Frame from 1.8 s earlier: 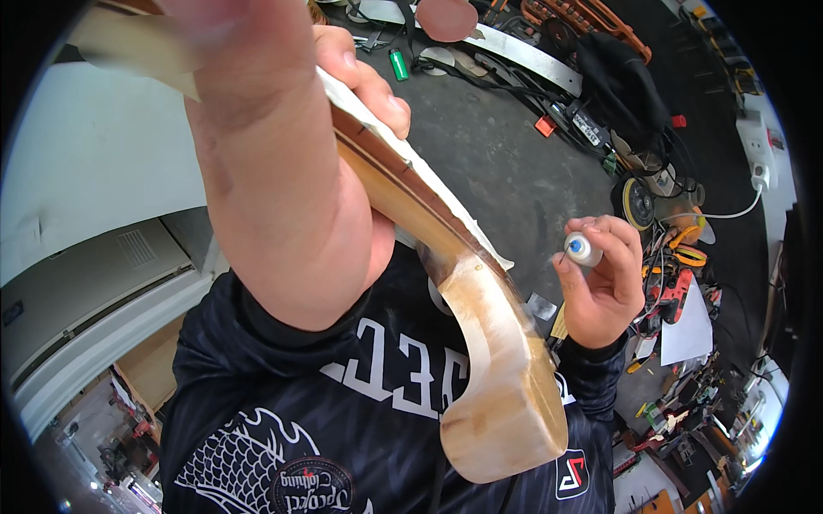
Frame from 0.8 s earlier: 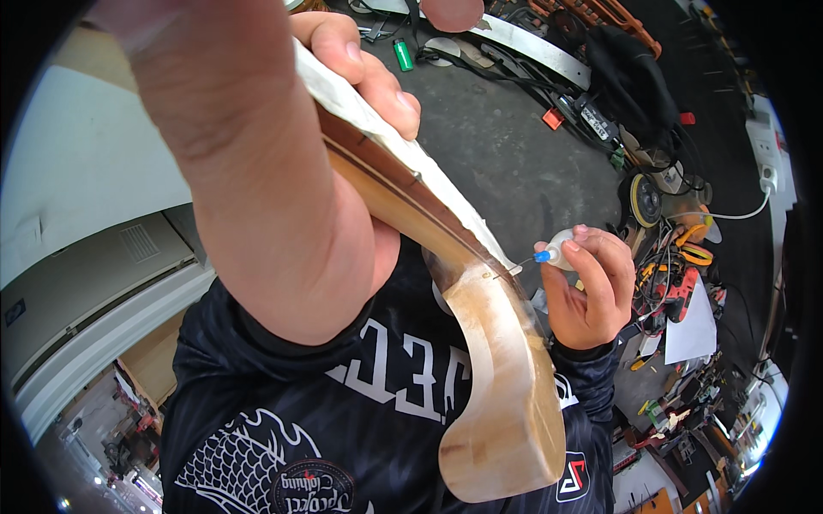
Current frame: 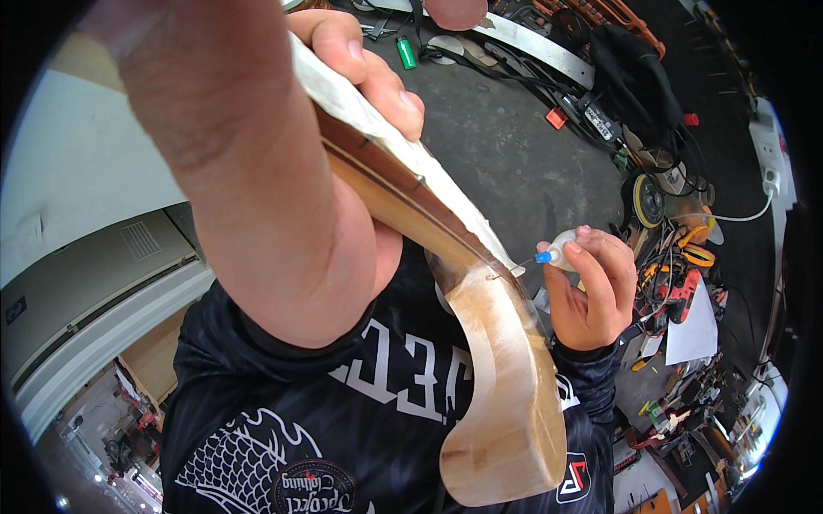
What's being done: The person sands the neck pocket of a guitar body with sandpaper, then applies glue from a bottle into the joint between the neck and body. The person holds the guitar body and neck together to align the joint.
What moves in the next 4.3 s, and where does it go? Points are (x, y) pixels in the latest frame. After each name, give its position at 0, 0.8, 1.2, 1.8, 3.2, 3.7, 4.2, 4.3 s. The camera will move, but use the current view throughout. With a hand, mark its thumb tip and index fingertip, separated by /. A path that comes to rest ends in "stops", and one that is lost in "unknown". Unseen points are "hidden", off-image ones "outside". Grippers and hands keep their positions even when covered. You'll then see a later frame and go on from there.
wooden guitar with taped fretboard: (468, 267) (474, 270) (475, 274) (475, 274) (482, 295) (500, 307) (484, 260) (482, 254)
small white glue bottle with blue tip: (564, 251) (567, 251) (568, 252) (578, 245) (558, 206) (558, 213) stops
right hand: (549, 256)/(571, 243) (551, 256)/(573, 244) (550, 258)/(574, 244) (558, 246)/(587, 233) (551, 211)/(566, 201) (605, 287)/(613, 274) (536, 350)/(556, 337) (542, 345)/(564, 334)

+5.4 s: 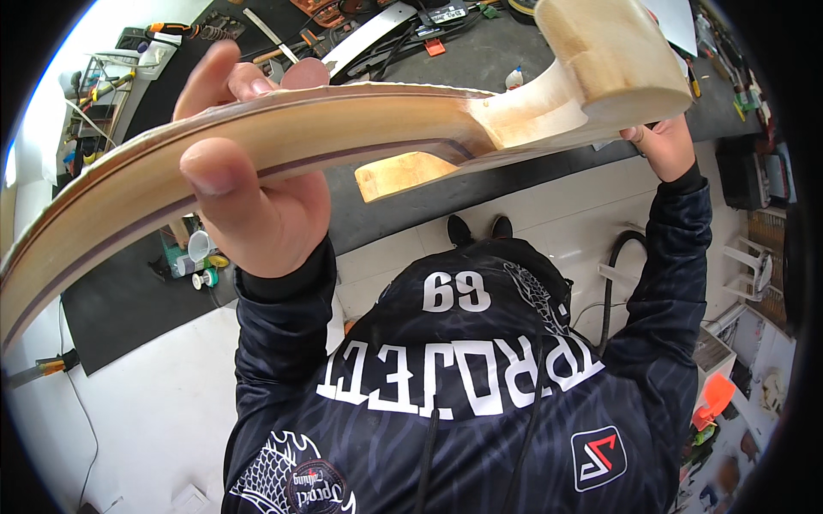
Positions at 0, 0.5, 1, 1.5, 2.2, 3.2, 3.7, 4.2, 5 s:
wooden guitar with taped fretboard: (482, 122) (499, 129) (494, 130) (509, 143) (513, 194) (506, 220) (506, 220) (506, 234) (512, 221)
left hand: (163, 211)/(226, 48) (185, 247)/(245, 104) (180, 250)/(224, 120) (221, 316)/(259, 152) (391, 434)/(388, 394) (400, 439)/(377, 416) (408, 425)/(374, 414) unknown
right hand: (624, 124)/(609, 88) (623, 135)/(605, 97) (621, 132)/(601, 93) (621, 136)/(603, 97) (622, 154)/(607, 124) (625, 167)/(612, 139) stops

